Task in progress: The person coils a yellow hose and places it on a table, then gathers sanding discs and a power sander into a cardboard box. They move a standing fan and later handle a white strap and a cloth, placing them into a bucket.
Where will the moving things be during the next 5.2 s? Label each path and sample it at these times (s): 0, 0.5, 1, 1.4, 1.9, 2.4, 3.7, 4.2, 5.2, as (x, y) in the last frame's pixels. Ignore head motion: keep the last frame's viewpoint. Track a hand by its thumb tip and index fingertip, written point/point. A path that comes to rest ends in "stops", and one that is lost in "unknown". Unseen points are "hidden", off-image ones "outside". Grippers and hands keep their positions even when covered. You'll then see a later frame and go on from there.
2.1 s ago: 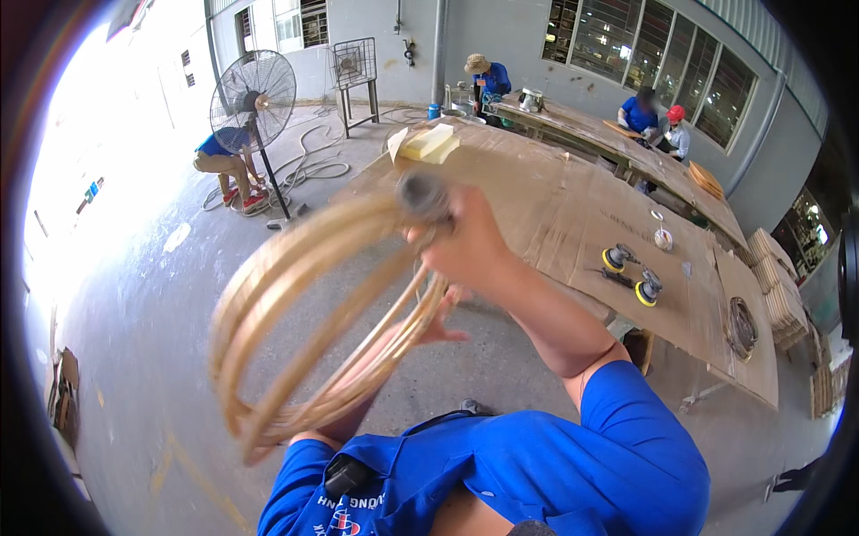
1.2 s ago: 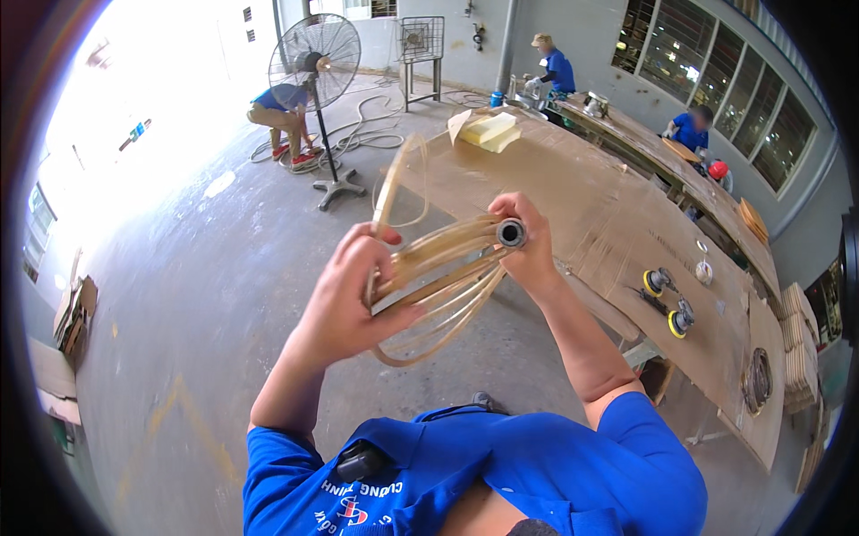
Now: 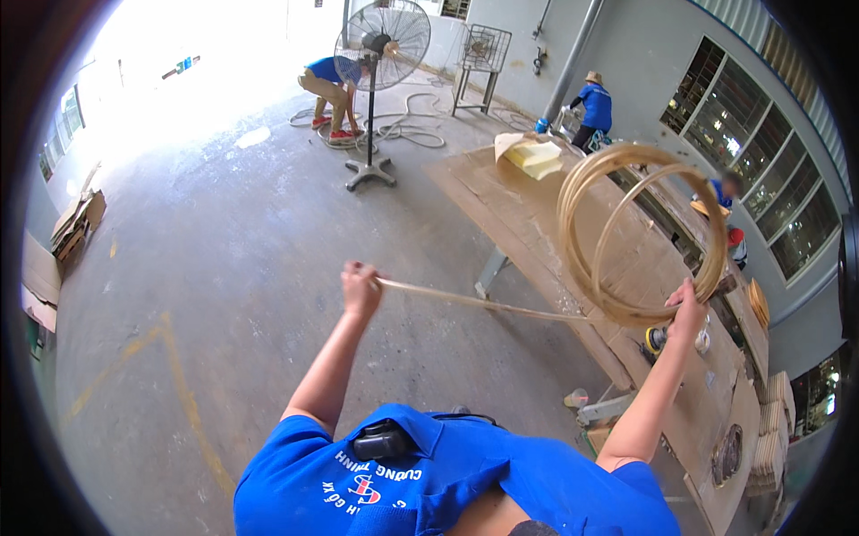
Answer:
coiled yellow air hose: (642, 236) (480, 335) (486, 340) (488, 321) (557, 256) (660, 225) (470, 261) (515, 244) (447, 305)
left hand: (381, 278)/(377, 277) (451, 263)/(465, 248) (451, 337)/(494, 280) (523, 277)/(503, 224) (533, 283)/(527, 257) (393, 288)/(389, 299) (489, 291)/(507, 306) (355, 253)/(358, 261) (435, 315)/(466, 255)
right hand: (686, 273)/(684, 287) (542, 303)/(546, 288) (524, 316)/(523, 272) (560, 279)/(572, 251) (664, 237)/(680, 216) (699, 269)/(698, 271) (527, 285)/(542, 259) (583, 296)/(598, 260) (521, 278)/(522, 238)

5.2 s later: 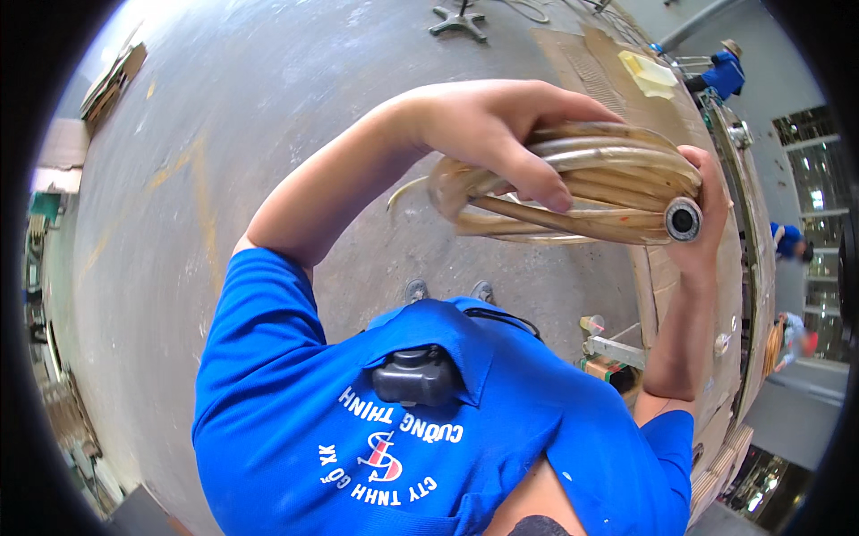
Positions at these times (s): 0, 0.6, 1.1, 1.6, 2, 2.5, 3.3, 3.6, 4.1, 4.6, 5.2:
coiled yellow air hose: (564, 185) (731, 133) (568, 250) (570, 213) (706, 152) (757, 262) (634, 411) (642, 423) (612, 398) (603, 426) (618, 432)
left hand: (566, 196)/(609, 134) (513, 199)/(509, 199) (528, 103)/(524, 89) (621, 190)/(648, 134) (511, 138)/(513, 145) (669, 291)/(664, 306) (633, 298)/(626, 302) (644, 323)/(633, 330) (611, 399)/(613, 395) (638, 444)/(635, 438) (713, 308)/(711, 313)
right hand: (653, 195)/(676, 152) (792, 210)/(798, 205) (645, 244)/(656, 216) (640, 192)/(664, 171) (754, 231)/(766, 233) (764, 345)/(768, 351) (624, 433)/(630, 436) (624, 439)/(627, 444) (619, 436)/(639, 438) (596, 435)/(615, 431) (609, 479)/(625, 483)

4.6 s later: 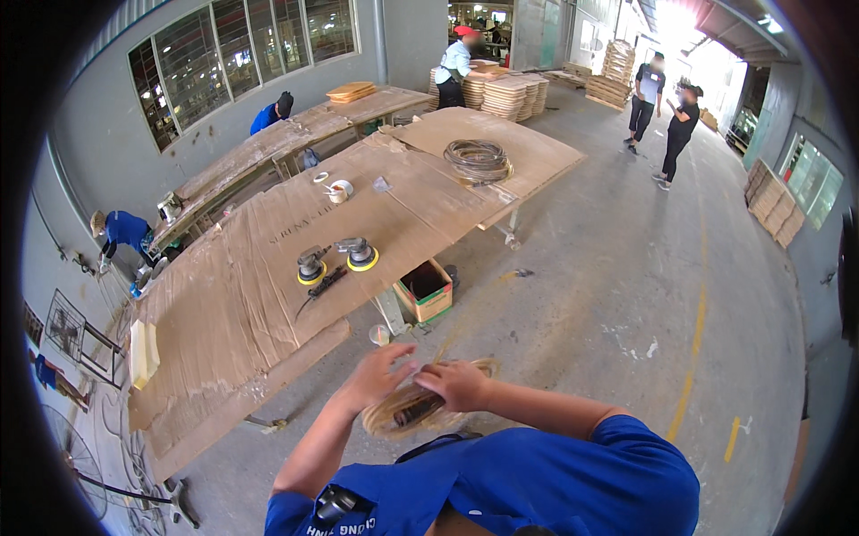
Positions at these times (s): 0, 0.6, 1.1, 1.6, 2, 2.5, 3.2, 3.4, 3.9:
coiled yellow air hose: (423, 399) (424, 374) (439, 364) (429, 387) (425, 431) (427, 439) (409, 439) (419, 430) (427, 430)
left hand: (415, 372)/(416, 364) (263, 308)/(271, 303) (359, 349)/(364, 342) (413, 389)/(408, 386) (432, 387)/(442, 401) (404, 377)/(424, 385) (387, 384)/(405, 372) (401, 409)/(415, 387) (403, 420)/(420, 420)
right hand: (437, 398)/(423, 380) (483, 354)/(483, 323) (477, 343)/(482, 312) (452, 374)/(449, 345) (441, 441)/(407, 420) (434, 463)/(419, 450) (431, 407)/(425, 391) (474, 357)/(469, 347) (492, 357)/(485, 346)

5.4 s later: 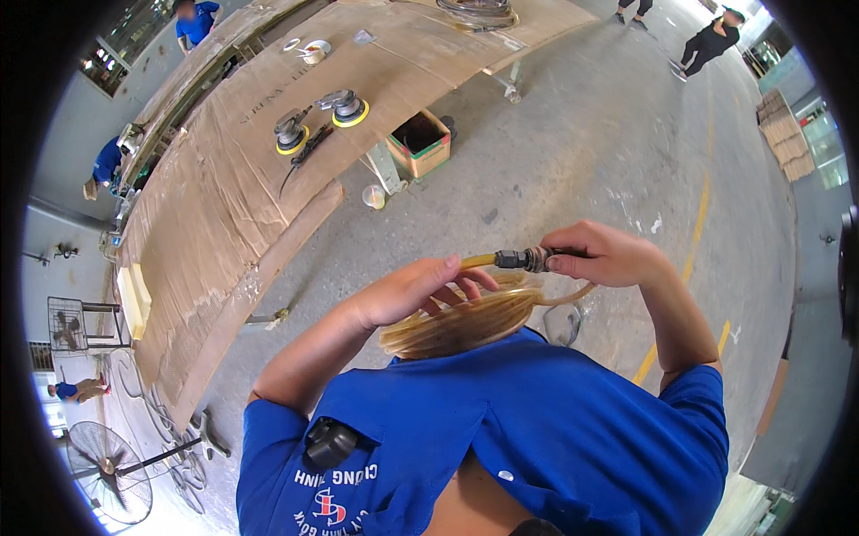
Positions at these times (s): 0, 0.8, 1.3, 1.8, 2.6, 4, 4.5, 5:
coiled yellow air hose: (463, 319) (573, 185) (535, 130) (541, 25) (475, 3) stops
white round sanding disc: hidden hidden hidden hidden (332, 23) (313, 41) stops
left hand: (465, 265)/(485, 282) (593, 185)/(575, 181) (577, 127)/(565, 129) (513, 33)/(517, 6) (437, 76)/(426, 77) (331, 58)/(329, 57) (346, 61)/(341, 62) (375, 49)/(355, 51)
right hand: (550, 270)/(552, 269) (603, 193)/(596, 178) (579, 137)/(560, 126) (566, 19)/(553, 13) (488, 28)/(478, 12) (445, 51)/(458, 57) stops

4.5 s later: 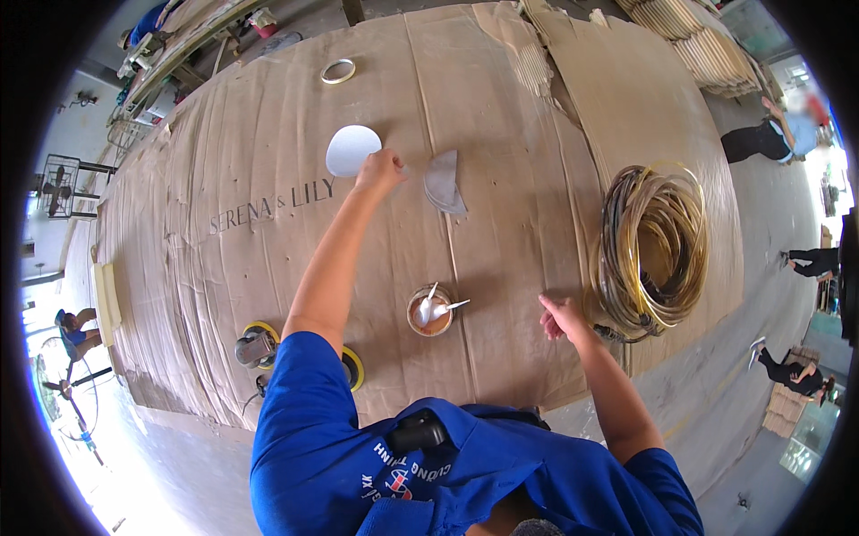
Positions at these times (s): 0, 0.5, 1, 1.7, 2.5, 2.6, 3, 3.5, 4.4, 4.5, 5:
white round sanding disc: (353, 150) (353, 150) (353, 150) (335, 200) (490, 462) (509, 454) (526, 453) (521, 460) (521, 457) (521, 456) (472, 426)
folded grey sandpaper disc: (443, 182) (453, 177) (402, 143) (324, 208) (480, 465) (502, 458) (520, 457) (515, 462) (515, 461) (514, 460) (464, 433)
cardboard box with green stripe: (451, 353) (451, 353) (451, 353) (451, 353) (451, 353) (451, 353) (447, 287) (451, 291) (447, 361) (445, 368) (462, 462)
left hand: (405, 176)/(398, 167) (460, 190)/(428, 167) (400, 153)/(385, 151) (322, 205)/(316, 200) (479, 465)/(480, 463) (499, 458)/(501, 457) (521, 458)/(521, 465) (518, 464)/(516, 471) (516, 462)/(515, 469) (513, 462)/(513, 466) (461, 449)/(456, 455)
right hand: (542, 295)/(545, 321) (541, 295)/(545, 321) (540, 296)/(544, 321) (542, 292)/(547, 315) (517, 412)/(516, 410) (509, 411)/(507, 407) (477, 317)/(471, 293) (459, 311)/(465, 309) (476, 358)/(476, 356) (477, 368)/(476, 365) (500, 453)/(498, 450)

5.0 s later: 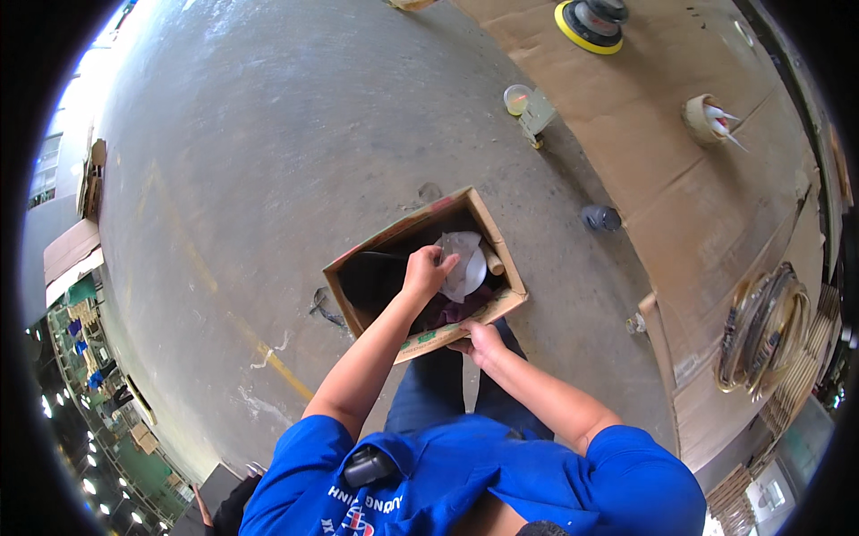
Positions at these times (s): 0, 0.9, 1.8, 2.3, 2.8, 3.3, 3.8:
white round sanding disc: (464, 268) (799, 198) stops
folded grey sandpaper disc: (455, 263) (810, 215) stops
tape roll holding glue bottles: (706, 119) hidden (693, 97) hidden (826, 199) stops
cardboard box with green stripe: (424, 277) (703, 312) (785, 255) (808, 181) (813, 192) stops
black cap: (372, 281) (372, 281) (372, 281) (372, 281) (372, 281) (372, 281) (627, 71)
left hand: (455, 262)/(437, 262) (758, 424)/(807, 335) (692, 117)/(687, 86) unknown
right hand: (461, 323)/(460, 319) (672, 383)/(669, 363) (744, 370)/(736, 354) (800, 250)/(785, 243) (786, 369)/(789, 357) (784, 355)/(788, 342) (813, 352)/(820, 337)

